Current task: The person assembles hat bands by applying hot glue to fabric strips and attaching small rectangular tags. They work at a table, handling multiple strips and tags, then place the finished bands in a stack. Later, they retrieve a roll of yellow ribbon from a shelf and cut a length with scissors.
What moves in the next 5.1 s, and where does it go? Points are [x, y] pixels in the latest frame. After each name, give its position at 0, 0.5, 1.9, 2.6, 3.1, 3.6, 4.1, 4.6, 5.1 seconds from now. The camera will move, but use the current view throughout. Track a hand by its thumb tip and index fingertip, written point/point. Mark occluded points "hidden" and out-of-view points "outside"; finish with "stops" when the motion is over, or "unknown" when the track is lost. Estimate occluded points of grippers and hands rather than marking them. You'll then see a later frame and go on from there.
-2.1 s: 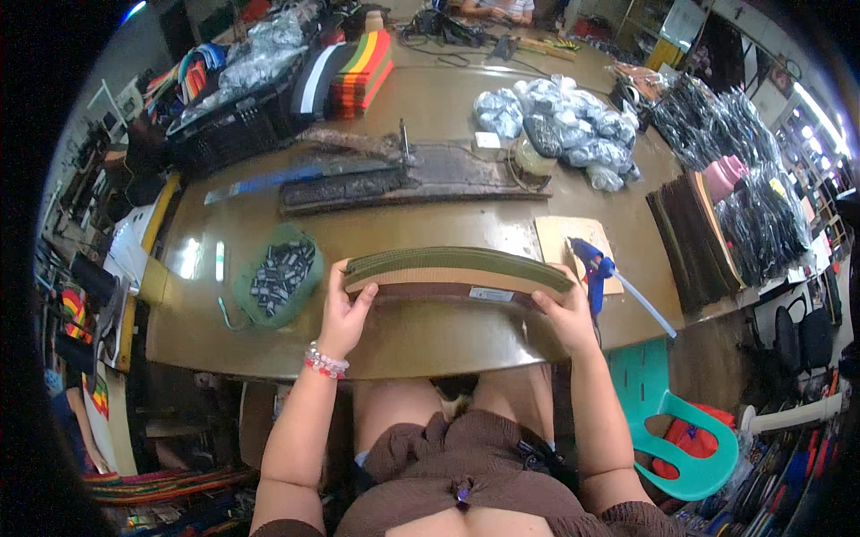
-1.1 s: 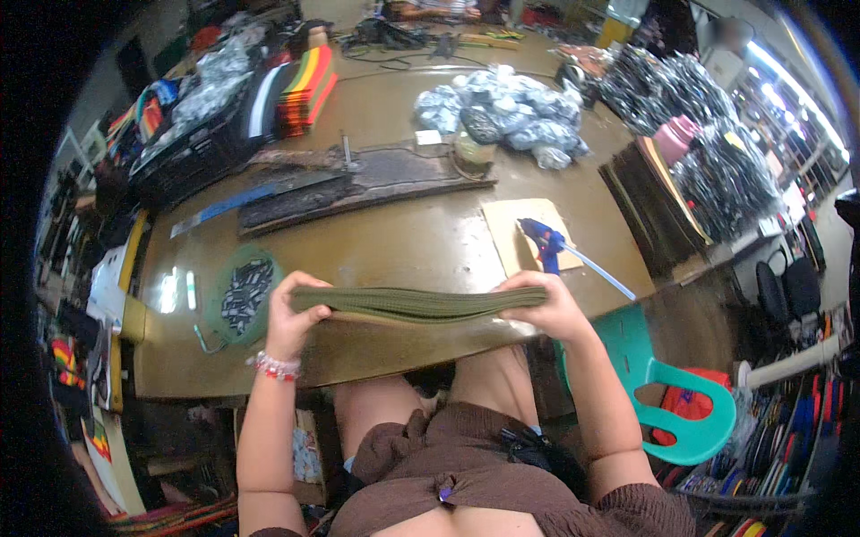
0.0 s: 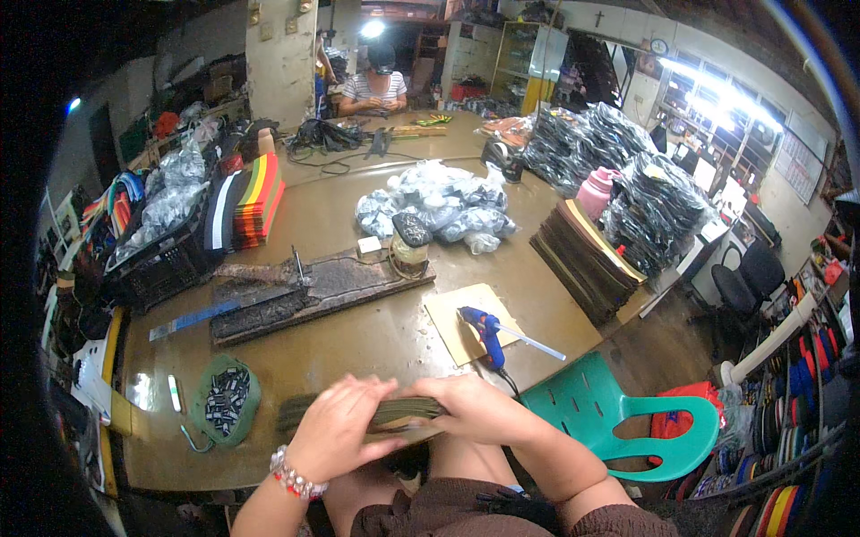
stack of green, tan and brown striped fabric bands: [376, 413] [319, 395] [614, 169] [599, 230] [602, 232] [597, 230] hidden hidden hidden
left hand: [392, 442]/[374, 384] [275, 360]/[270, 351] [336, 373]/[335, 357] [337, 375]/[337, 362] [337, 375]/[337, 362] [344, 375]/[345, 363] [331, 469]/[332, 457] outside/[373, 523] unknown
right hand: [421, 420]/[411, 387] [435, 440]/[401, 402] [661, 204]/[651, 205] [634, 244]/[627, 248] [638, 250]/[641, 260] [614, 274]/[623, 238] [569, 248]/[564, 212] [437, 429]/[410, 417] [359, 423]/[310, 419]

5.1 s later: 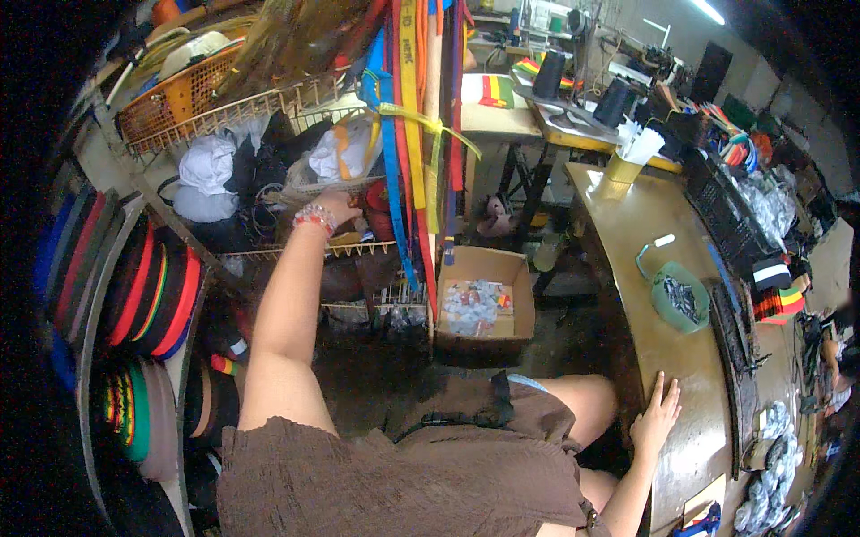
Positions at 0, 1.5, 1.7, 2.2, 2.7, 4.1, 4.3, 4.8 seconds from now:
red-handled scissors: hidden [652, 413] [666, 486] [666, 478] outside outside outside hidden
left hand: [356, 212]/[342, 204] [671, 390]/[661, 408] [687, 442]/[675, 453] [622, 478]/[610, 482] [628, 494]/[614, 497] outside outside outside
right hand: [649, 418]/[664, 375] [654, 433]/[681, 420] [676, 454]/[693, 453] [659, 482]/[664, 476] outside outside outside unknown

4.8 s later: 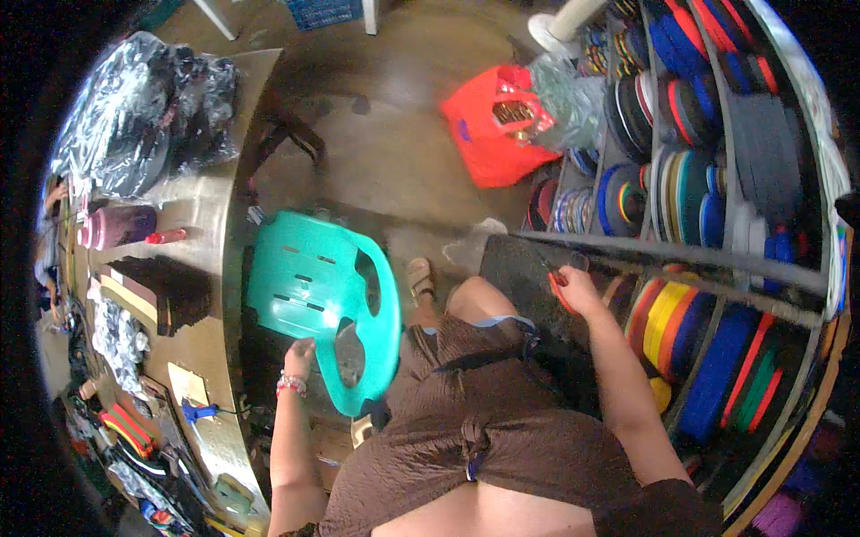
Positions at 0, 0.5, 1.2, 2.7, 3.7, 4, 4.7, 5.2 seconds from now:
red-handled scissors: [555, 279] [542, 158] [356, 7] [162, 11] hidden [175, 0] hidden hidden
left hand: [312, 342]/[310, 338] [348, 236]/[342, 231] [347, 130]/[356, 139] [153, 55]/[158, 56] [103, 107]/[105, 109] [105, 77]/[105, 79] unknown
right hand: [550, 284]/[560, 284] [548, 165]/[556, 164] [364, 8]/[370, 6] [158, 15]/[164, 14] unknown

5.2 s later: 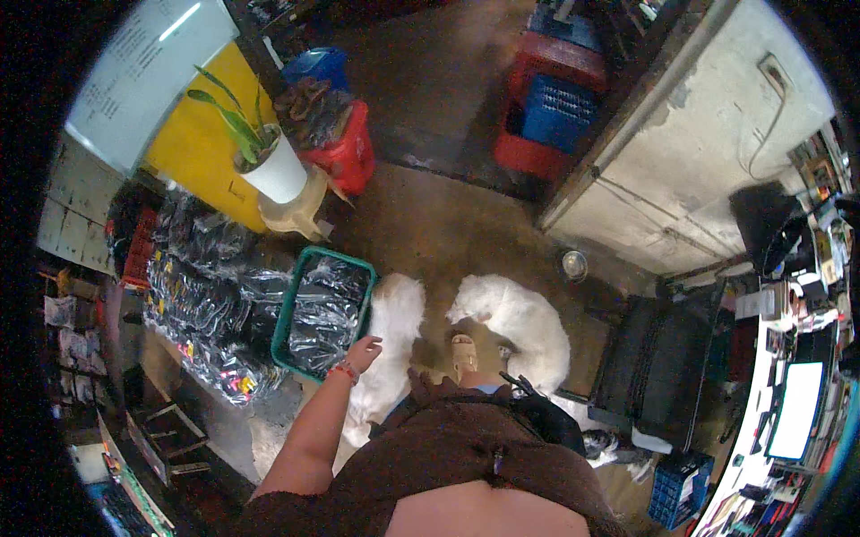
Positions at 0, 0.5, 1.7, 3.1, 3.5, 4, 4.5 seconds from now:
red-handled scissors: [588, 328] [570, 247] [507, 63] outside outside outside outside
left hand: [381, 352]/[380, 343] [353, 290]/[352, 290] [390, 63]/[387, 70] outside outside outside outside
right hand: [573, 466]/[569, 467] [571, 256]/[572, 255] [503, 61]/[505, 65] outside outside outside outside

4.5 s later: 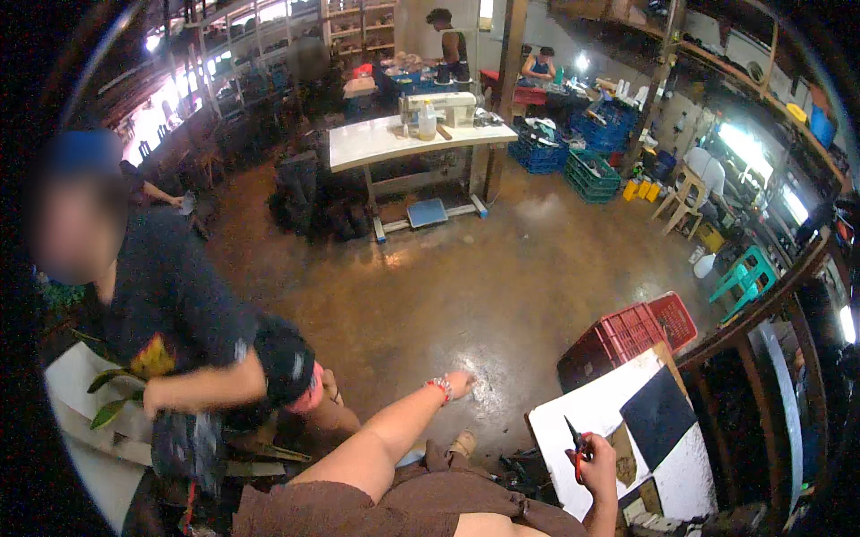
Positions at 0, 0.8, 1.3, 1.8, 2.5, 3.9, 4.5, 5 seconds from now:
red-handled scissors: [579, 448] [473, 256] [361, 209] [231, 275] [223, 178] [123, 249] [107, 250] [81, 291]
left hand: [468, 389]/[467, 383] [399, 311]/[402, 311] [336, 295]/[336, 298] [308, 370]/[310, 374] [220, 305]/[222, 310] [124, 298]/[125, 301] [94, 308]/[94, 309] [98, 330]/[99, 332]
right hand: [566, 458]/[578, 447] [470, 260]/[473, 259] [361, 214]/[364, 211] [239, 273]/[227, 276] [219, 179]/[218, 177] [125, 249]/[125, 250] [107, 253]/[107, 253] [82, 290]/[81, 291]

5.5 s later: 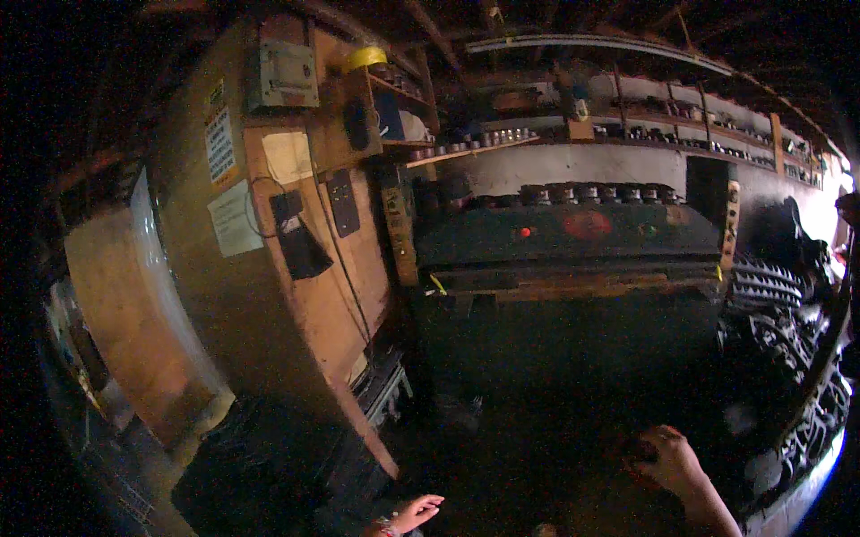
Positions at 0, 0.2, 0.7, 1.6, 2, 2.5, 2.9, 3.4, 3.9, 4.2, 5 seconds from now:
red-handled scissors: [637, 454] [600, 344] [491, 163] [425, 87] [407, 70] [393, 62] [396, 62] [410, 63] [401, 64] [400, 64] [410, 67]
left hand: [432, 512]/[436, 502] [418, 471]/[417, 460] [353, 300]/[354, 294] [369, 160]/[368, 145] [366, 163]/[367, 153] [366, 166]/[371, 150] [370, 164]/[373, 149] [368, 164]/[355, 161] [363, 168]/[362, 157] [366, 167]/[368, 152] [369, 166]/[371, 152]
right hand: [625, 465]/[632, 444] [595, 348]/[602, 327] [497, 172]/[500, 161] [423, 92]/[429, 84] [407, 73]/[410, 68] [395, 63]/[396, 60] [398, 65]/[399, 63] [412, 66]/[413, 62] [402, 64]/[402, 63] [401, 65]/[400, 64] [411, 75]/[417, 66]

